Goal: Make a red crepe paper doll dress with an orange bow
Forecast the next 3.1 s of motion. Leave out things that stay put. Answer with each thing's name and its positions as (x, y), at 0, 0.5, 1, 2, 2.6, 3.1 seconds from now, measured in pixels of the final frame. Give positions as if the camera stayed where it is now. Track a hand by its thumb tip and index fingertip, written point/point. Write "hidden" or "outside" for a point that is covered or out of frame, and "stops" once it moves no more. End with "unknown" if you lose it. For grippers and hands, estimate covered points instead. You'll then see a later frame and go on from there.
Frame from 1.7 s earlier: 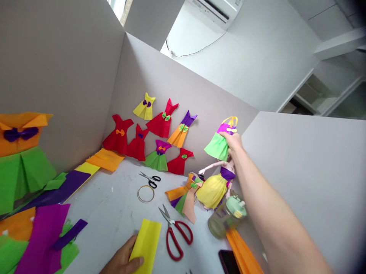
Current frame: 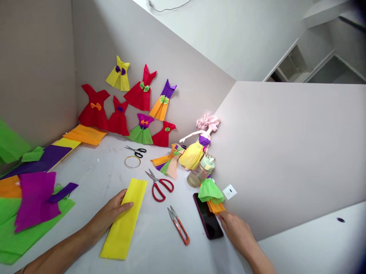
folded yellow crepe paper strip: (125, 218) (125, 218) (127, 217) (126, 211) (136, 201) (136, 208)
black smartphone: (208, 216) (206, 214) (191, 207) (196, 210) stops
large red-handled scissors: (159, 184) (159, 184) (159, 184) (164, 182) (168, 183) (168, 183)
left hand: (138, 201)/(138, 191) (138, 202)/(139, 192) (135, 199)/(137, 189) (132, 196)/(135, 189) (137, 199)/(139, 193) (138, 199)/(145, 196)
right hand: (223, 213)/(219, 218) (206, 225)/(219, 212) (180, 206)/(182, 197) (167, 189)/(163, 184) (141, 195)/(139, 195) (139, 196)/(140, 198)

